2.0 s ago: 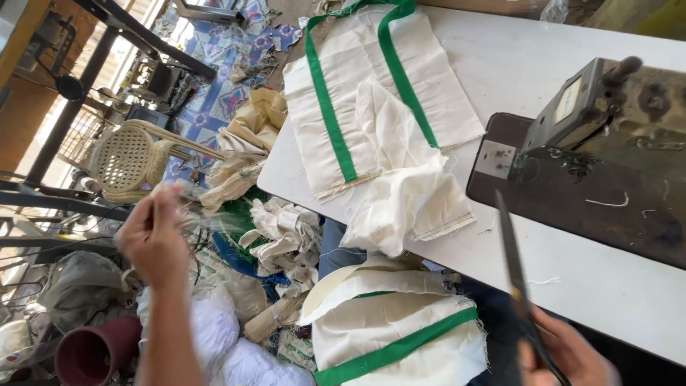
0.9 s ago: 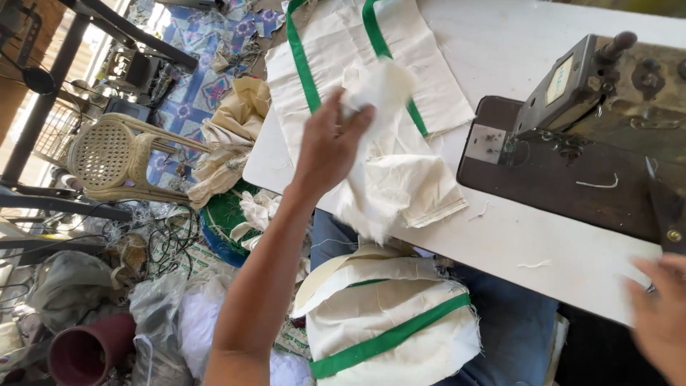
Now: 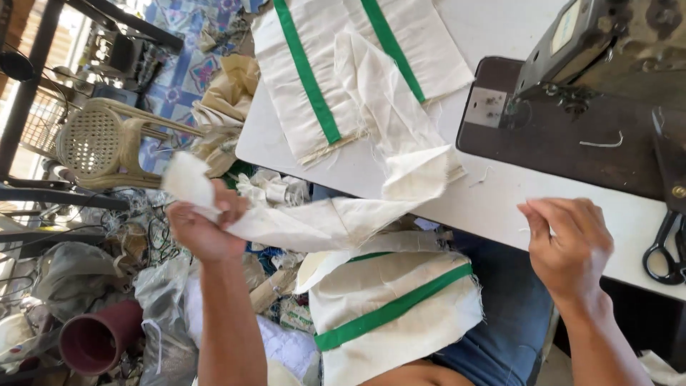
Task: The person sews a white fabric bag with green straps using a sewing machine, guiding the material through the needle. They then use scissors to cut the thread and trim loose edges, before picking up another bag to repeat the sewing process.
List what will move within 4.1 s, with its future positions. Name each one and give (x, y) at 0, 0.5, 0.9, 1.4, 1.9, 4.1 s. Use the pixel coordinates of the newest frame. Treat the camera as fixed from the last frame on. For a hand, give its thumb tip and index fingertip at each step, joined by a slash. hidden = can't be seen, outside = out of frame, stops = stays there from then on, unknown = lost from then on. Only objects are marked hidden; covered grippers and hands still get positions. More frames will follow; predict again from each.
long white fabric strip: (370, 204) (400, 191) (415, 184) (472, 173) (460, 156) (418, 150)
bunch of loose white threads: hidden (418, 217) (458, 218) (612, 189) (622, 196) (650, 371)
left hand: (184, 201)/(205, 188) (370, 243)/(350, 212) (418, 249)/(414, 216) (483, 123)/(455, 165) (465, 145)/(460, 129) (426, 138)/(413, 111)
right hand: (517, 203)/(523, 204) (421, 203)/(416, 204) (456, 199)/(454, 194) (587, 184)/(584, 175) (612, 195)/(603, 192) (683, 349)/outside

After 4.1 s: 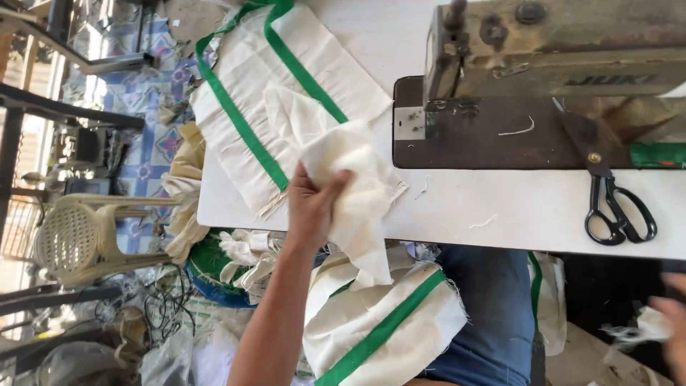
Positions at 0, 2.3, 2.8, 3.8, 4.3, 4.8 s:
long white fabric strip: (352, 182) hidden (400, 324) (362, 262) stops
white bag panel with green strap: (287, 102) (346, 170) (337, 168) (337, 173) (346, 166) (335, 164)
left hand: (349, 174)/(335, 151) (235, 232)/(231, 240) (251, 247)/(253, 248) (260, 247)/(257, 244) (254, 245)/(248, 244) (248, 241)/(246, 240)

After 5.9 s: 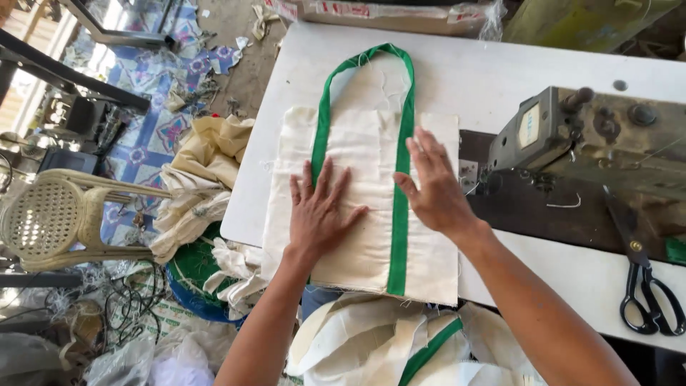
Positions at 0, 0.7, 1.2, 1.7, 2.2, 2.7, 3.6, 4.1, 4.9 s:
long white fabric strip: (391, 343) (391, 343) (391, 343) (391, 343) (391, 343) (391, 343) (391, 343) (391, 343) (402, 385)
white bag panel with green strap: (362, 204) (352, 193) (352, 187) (352, 189) (352, 195) (346, 197) (350, 196) (354, 193) (360, 203)
left hand: (368, 210)/(349, 170) (378, 79)/(385, 80) unknown
right hand: (393, 176)/(407, 139) (376, 235)/(386, 182) (381, 232)/(392, 178) (379, 234)/(387, 180) (377, 231)/(387, 177) (379, 234)/(388, 180) (375, 237)/(389, 189) (379, 236)/(390, 191) outside

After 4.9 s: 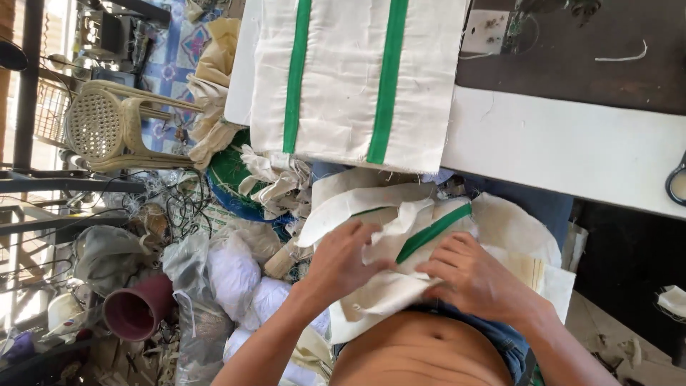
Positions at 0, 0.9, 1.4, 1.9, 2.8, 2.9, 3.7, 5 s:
long white fabric strip: (397, 252) (524, 268) (490, 279) (445, 280) (422, 194) (416, 195) (345, 132) (400, 147)
left hand: (397, 266)/(382, 230) (439, 249)/(440, 233) (458, 300)/(483, 288) (326, 220)/(338, 205) (282, 80)/(287, 71) (279, 78)/(285, 68) outside outside
right hand: (421, 291)/(419, 272) (592, 291)/(544, 199) (495, 320)/(507, 322) (556, 311)/(546, 297) (514, 242)/(510, 246) (505, 243)/(498, 245) (350, 185)/(338, 191) (409, 166)/(393, 179)

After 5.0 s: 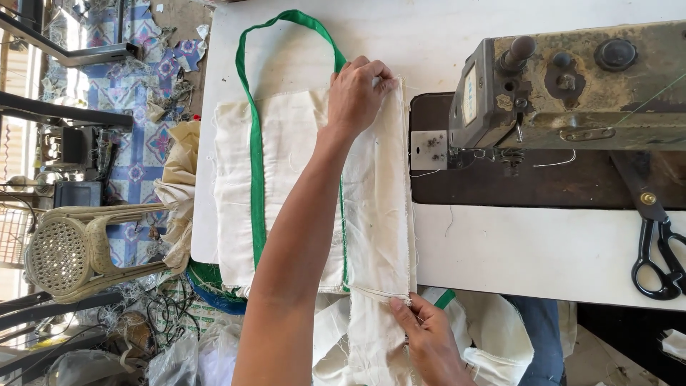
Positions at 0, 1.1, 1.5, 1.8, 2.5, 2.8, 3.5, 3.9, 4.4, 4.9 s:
long white fabric strip: (379, 252) (384, 257) (383, 247) (383, 246) (385, 251) (386, 250) (406, 296) (409, 292) stops
white bag panel with green strap: (305, 191) (305, 191) (305, 191) (305, 191) (305, 191) (305, 191) (330, 244) (337, 238) stops
right hand: (393, 299)/(380, 308) (396, 309)/(409, 336) (396, 309)/(396, 328) (396, 307)/(395, 325) (398, 308)/(392, 314) (402, 308)/(417, 334) (457, 196)/(464, 199) (473, 167)/(484, 174) (532, 142)/(542, 164) (489, 167)/(469, 168)

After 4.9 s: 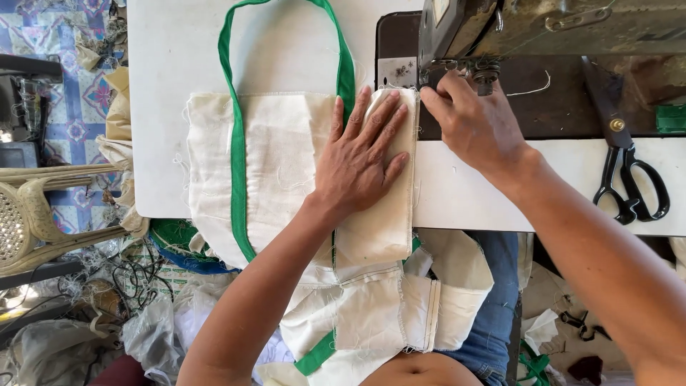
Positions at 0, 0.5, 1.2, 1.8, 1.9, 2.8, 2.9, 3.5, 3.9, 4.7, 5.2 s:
left hand: (408, 153)/(405, 103) (410, 154)/(404, 103) (407, 154)/(405, 104) (406, 161)/(406, 108) (407, 161)/(406, 107) (406, 158)/(409, 104) (406, 159)/(409, 106) (406, 158)/(413, 108) (406, 159)/(413, 110) (405, 160)/(419, 111) (414, 149)/(421, 100)
right hand: (458, 97)/(437, 98) (442, 102)/(422, 98) (415, 102)/(416, 94) (412, 107)/(418, 105) (413, 107)/(422, 103) (419, 106)/(429, 93) (419, 107)/(425, 100) (423, 102)/(433, 92) (425, 103)/(427, 95) (424, 105)/(430, 90) (429, 94)/(444, 79)

